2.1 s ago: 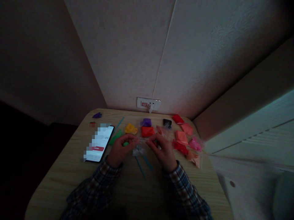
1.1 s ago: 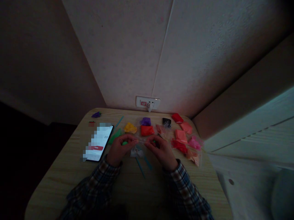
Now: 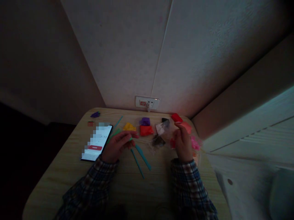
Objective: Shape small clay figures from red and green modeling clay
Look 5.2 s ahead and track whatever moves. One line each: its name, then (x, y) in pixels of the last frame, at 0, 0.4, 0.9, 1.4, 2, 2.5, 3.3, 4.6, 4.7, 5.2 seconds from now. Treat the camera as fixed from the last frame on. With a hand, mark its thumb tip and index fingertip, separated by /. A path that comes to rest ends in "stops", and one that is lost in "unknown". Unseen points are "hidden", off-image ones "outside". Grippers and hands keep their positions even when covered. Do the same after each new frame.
clear bag of white clay: (164, 128) (162, 128) (154, 120) stops
green clay ball: (130, 139) (128, 136) (125, 136) (117, 141) (125, 136) (129, 140) (137, 147) (141, 160) (141, 158) hidden
wide blue sculpting tool: (143, 158) (143, 158) (139, 150) (148, 150) (151, 154) stops
thin blue sculpting tool: (137, 164) (137, 164) (146, 168) (152, 171) (155, 168) (155, 168) (155, 168) hidden hidden hidden
left hand: (132, 135)/(135, 134) (130, 133)/(131, 133) (124, 136)/(128, 134) (115, 137)/(124, 142) (127, 136)/(128, 131) (134, 140)/(135, 138) (136, 151)/(141, 145) (130, 137)/(133, 142) (130, 136)/(133, 139) (126, 132)/(129, 134)
right hand: (178, 130)/(175, 125) (170, 131)/(169, 132) (135, 156)/(133, 159) (149, 151)/(149, 157) (157, 142)/(152, 142) (158, 141)/(155, 140) (158, 140)/(156, 140) (141, 166)/(138, 159) (142, 161)/(139, 156) (140, 150)/(133, 145)

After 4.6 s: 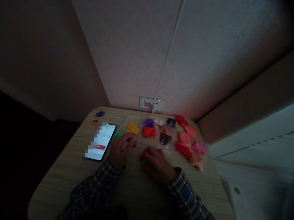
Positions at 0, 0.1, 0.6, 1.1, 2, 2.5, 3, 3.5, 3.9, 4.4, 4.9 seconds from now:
green clay ball: (144, 161) (144, 159) hidden hidden hidden hidden hidden hidden hidden (145, 146) (145, 146)
small thin green clay piece: hidden hidden hidden (126, 131) (135, 142) (140, 148) (142, 149) (144, 151) stops
left hand: (133, 138)/(136, 143) (134, 137)/(137, 140) (130, 133)/(133, 135) (127, 130)/(130, 130) (134, 137)/(133, 138) (141, 144)/(139, 145) (146, 149)/(144, 148) (145, 150)/(143, 151) (145, 153)/(143, 152) (145, 154)/(142, 154) (146, 155)/(144, 154)
right hand: (143, 168)/(140, 160) (144, 163)/(142, 158) (143, 151)/(136, 146) (141, 158)/(134, 151) (140, 157)/(134, 144) (147, 151)/(144, 147) (144, 151)/(145, 152) (146, 152)/(144, 154) (145, 152)/(143, 156) (145, 154)/(142, 159) (147, 152)/(145, 162)

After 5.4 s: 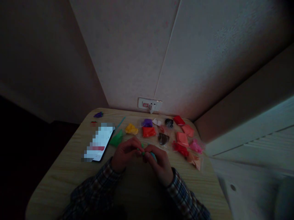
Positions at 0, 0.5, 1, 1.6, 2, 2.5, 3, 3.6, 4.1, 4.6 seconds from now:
left hand: (143, 153)/(143, 152) (141, 152)/(143, 150) (143, 154)/(144, 151) (144, 154)/(142, 152) (143, 154)/(143, 151) (141, 153)/(142, 152) (141, 152)/(144, 149) (139, 151)/(143, 148) (138, 152)/(143, 146) (143, 153)/(142, 151)

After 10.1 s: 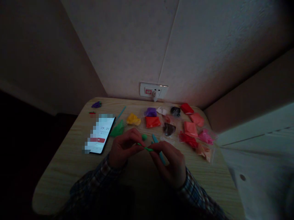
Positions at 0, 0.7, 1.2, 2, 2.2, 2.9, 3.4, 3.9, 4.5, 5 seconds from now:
left hand: (146, 149)/(145, 148) (142, 148)/(142, 146) (145, 153)/(145, 141) (149, 150)/(148, 149) (149, 152)/(148, 149) (149, 151)/(148, 150) (149, 151)/(147, 150) (149, 150)/(147, 148) (148, 149)/(146, 147) (147, 147)/(144, 146)

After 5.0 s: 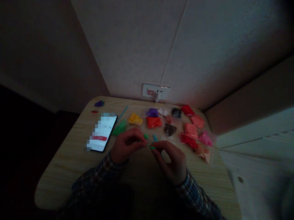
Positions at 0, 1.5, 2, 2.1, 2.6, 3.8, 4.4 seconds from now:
left hand: (149, 146)/(146, 145) (151, 146)/(150, 145) (152, 146)/(151, 145) (152, 146)/(151, 144) (152, 145)/(150, 145) (151, 149)/(150, 138) (151, 149)/(150, 136)
right hand: (154, 150)/(151, 149) (154, 148)/(151, 150) (155, 147)/(151, 149) (155, 147)/(152, 149) (156, 147)/(152, 148) (158, 147)/(154, 149) (160, 147)/(155, 149)

